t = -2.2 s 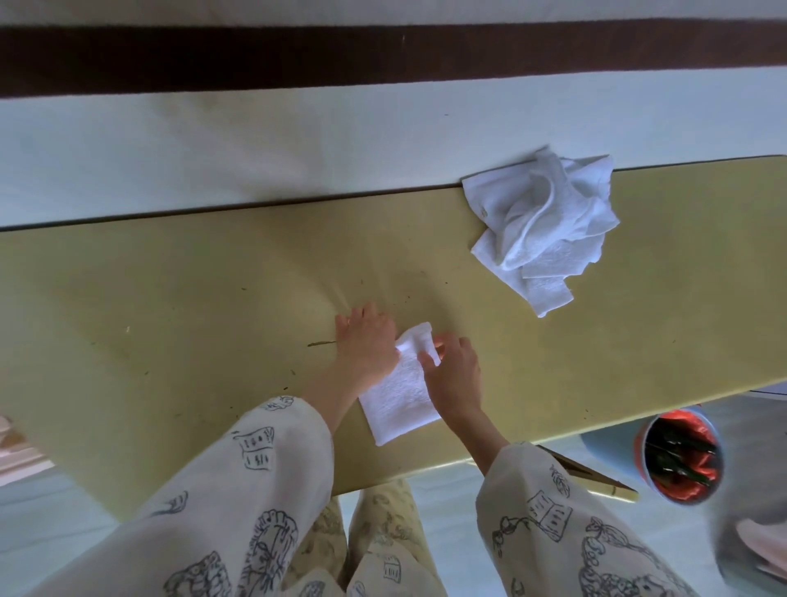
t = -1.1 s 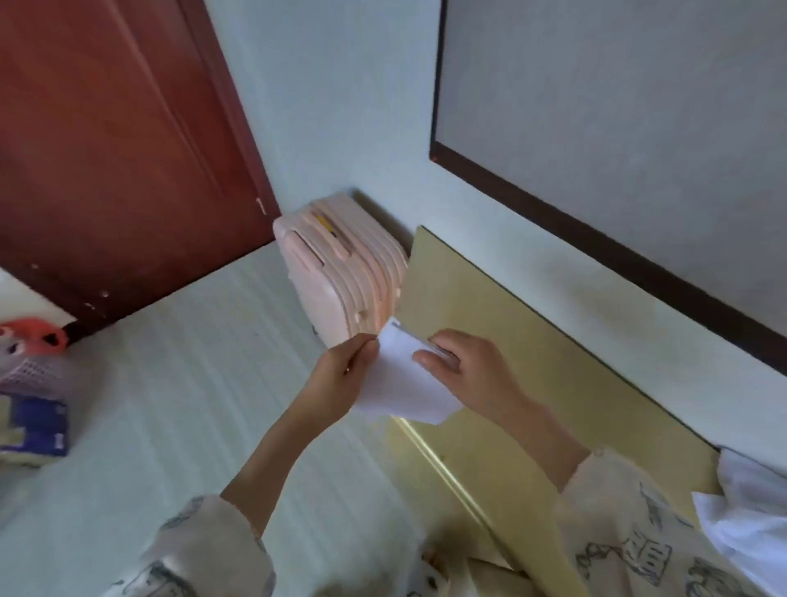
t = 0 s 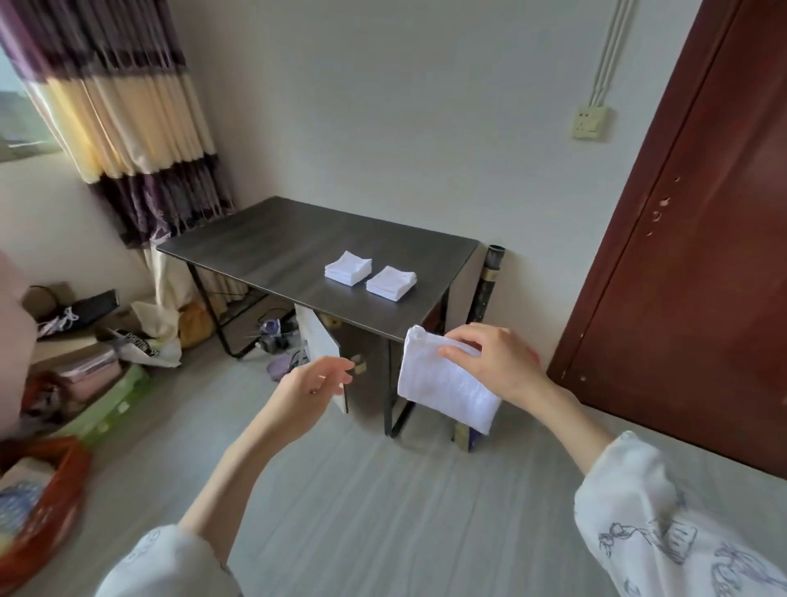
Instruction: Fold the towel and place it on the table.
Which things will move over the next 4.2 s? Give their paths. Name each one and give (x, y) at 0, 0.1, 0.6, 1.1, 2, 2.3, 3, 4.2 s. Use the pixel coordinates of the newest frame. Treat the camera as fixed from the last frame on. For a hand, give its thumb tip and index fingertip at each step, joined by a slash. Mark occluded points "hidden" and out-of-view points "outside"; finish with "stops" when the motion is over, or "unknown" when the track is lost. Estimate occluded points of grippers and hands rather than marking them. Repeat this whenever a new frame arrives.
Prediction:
small white towel: (445, 383) (424, 334) (371, 251) (381, 239) (390, 279) (389, 280) (389, 267) hidden
left hand: (338, 369)/(356, 368) (333, 327)/(349, 327) (349, 265)/(351, 259) (365, 241)/(367, 242) (372, 275)/(374, 277) (373, 277)/(374, 278) (381, 255)/(385, 256) (582, 552)/(598, 575)
right hand: (440, 344)/(439, 347) (419, 306)/(417, 309) (372, 236)/(372, 239) (386, 223)/(388, 230) (397, 262)/(398, 269) (399, 264)/(399, 270) (414, 263)/(420, 263) outside

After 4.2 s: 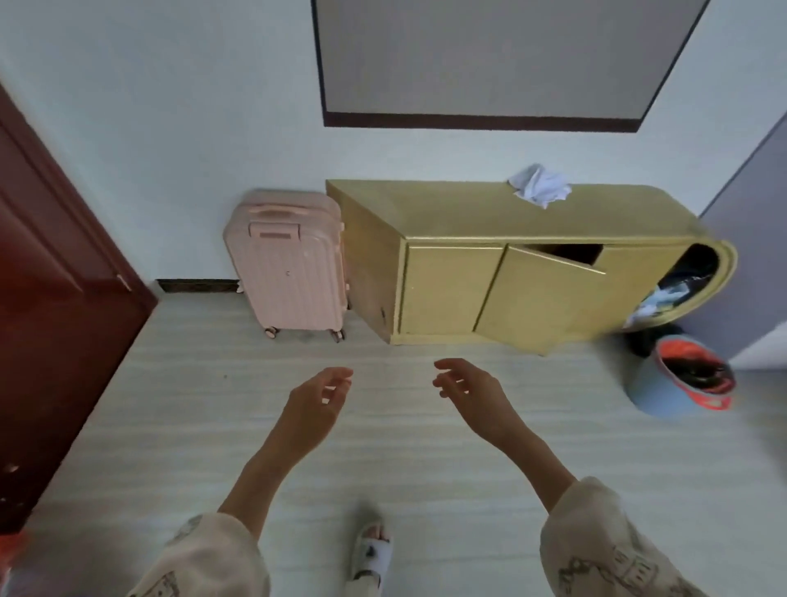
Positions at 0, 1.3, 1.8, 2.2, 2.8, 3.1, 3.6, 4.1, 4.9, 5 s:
small white towel: (540, 183) (540, 183) (540, 179) (543, 155) (504, 138) (473, 134) (470, 181) (468, 206) (465, 213) (465, 213)
left hand: (347, 383)/(354, 374) (526, 174)/(527, 175) (509, 175)/(509, 178) (520, 149)/(521, 144) (491, 106)/(492, 107) (455, 112)/(456, 113) (450, 182)/(452, 180) (439, 195)/(438, 197) (435, 199)/(432, 202) (435, 198)/(433, 202)
right hand: (438, 374)/(432, 365) (553, 171)/(549, 177) (536, 176)/(535, 183) (546, 143)/(547, 146) (518, 121)/(520, 127) (508, 121)/(505, 125) (502, 180)/(505, 186) (495, 194)/(496, 199) (490, 199)/(491, 203) (490, 199)/(491, 203)

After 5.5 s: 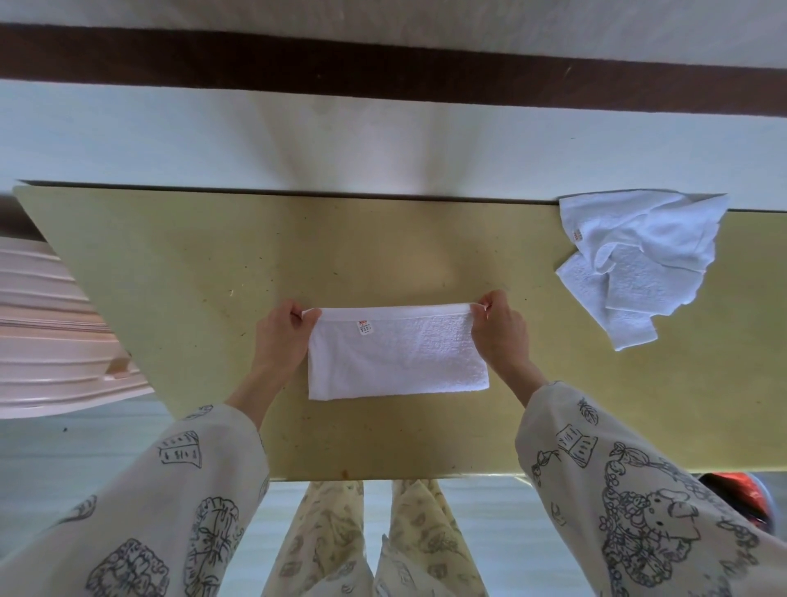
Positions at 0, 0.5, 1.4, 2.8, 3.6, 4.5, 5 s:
small white towel: (396, 352) (395, 352) (393, 352) (443, 359) (454, 360) (435, 358) (435, 358)
left hand: (313, 306)/(307, 316) (302, 312)/(302, 310) (355, 346)/(358, 311) (440, 339)/(435, 336) (434, 355)/(445, 340) (431, 372)/(413, 322) (429, 381)/(412, 320)
right hand: (479, 303)/(481, 306) (480, 312)/(487, 292) (418, 337)/(434, 302) (493, 366)/(478, 359) (484, 360)/(476, 363) (451, 357)/(457, 321) (447, 364)/(458, 323)

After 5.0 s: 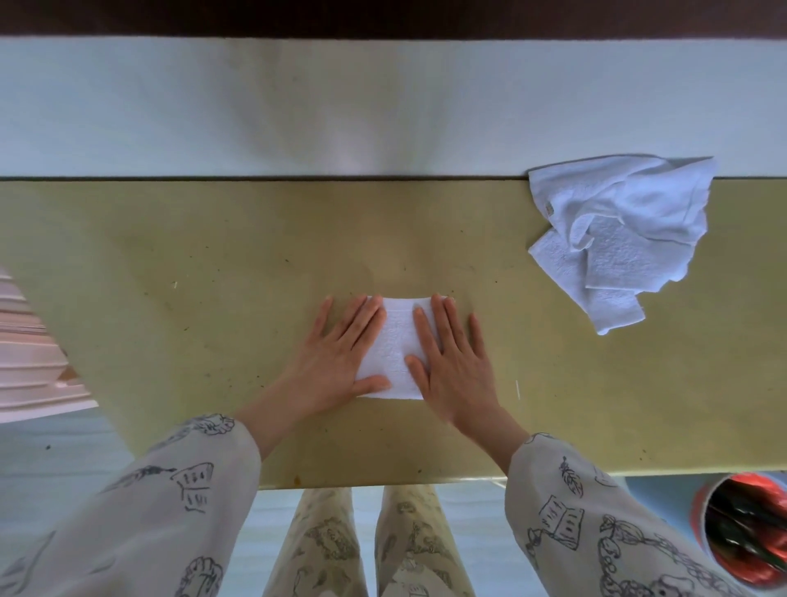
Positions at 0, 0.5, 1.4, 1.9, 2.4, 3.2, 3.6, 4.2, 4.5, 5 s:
small white towel: (397, 346) (412, 360) (339, 403) outside hidden hidden hidden hidden hidden hidden
left hand: (391, 372)/(374, 308) (397, 331)/(382, 304) (332, 352)/(343, 363) outside unknown
right hand: (411, 353)/(424, 308) (440, 335)/(461, 317) (358, 363)/(357, 361) outside unknown

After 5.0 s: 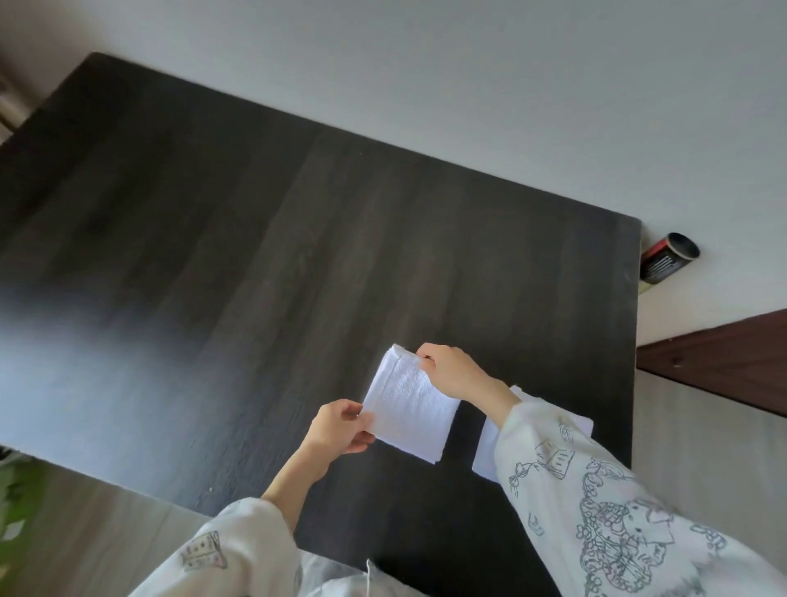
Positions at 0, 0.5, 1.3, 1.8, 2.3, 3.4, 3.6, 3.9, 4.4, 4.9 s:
left hand: (367, 414)/(367, 412) (357, 379)/(354, 374) outside unknown
right hand: (421, 357)/(418, 362) (448, 358)/(450, 341) unknown

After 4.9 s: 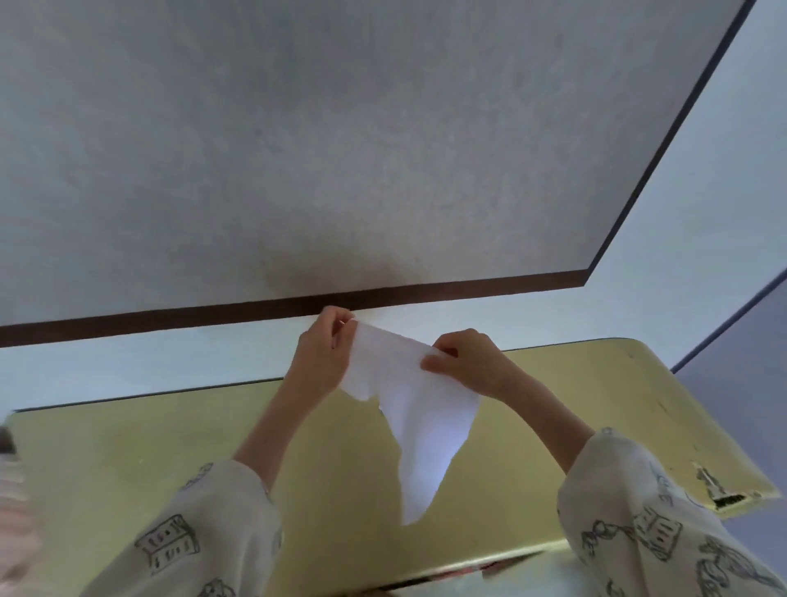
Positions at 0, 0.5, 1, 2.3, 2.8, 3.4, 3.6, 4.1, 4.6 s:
small white towel: (418, 406) (307, 425) (261, 380) (295, 462) stops
left hand: (351, 318)/(353, 319) (238, 371)/(240, 373) (199, 390)/(189, 393) (241, 433)/(239, 436) (258, 442)/(264, 430) (264, 450)/(270, 431) (243, 441)/(248, 435) (247, 450)/(234, 452) (250, 455)/(238, 453)
right hand: (423, 361)/(437, 372) (364, 364)/(370, 361) (328, 389)/(330, 389) (343, 421)/(344, 424) (315, 432)/(321, 417) (323, 455)/(335, 430) (313, 451)/(321, 425) (283, 462)/(295, 433) (280, 468)/(294, 438)

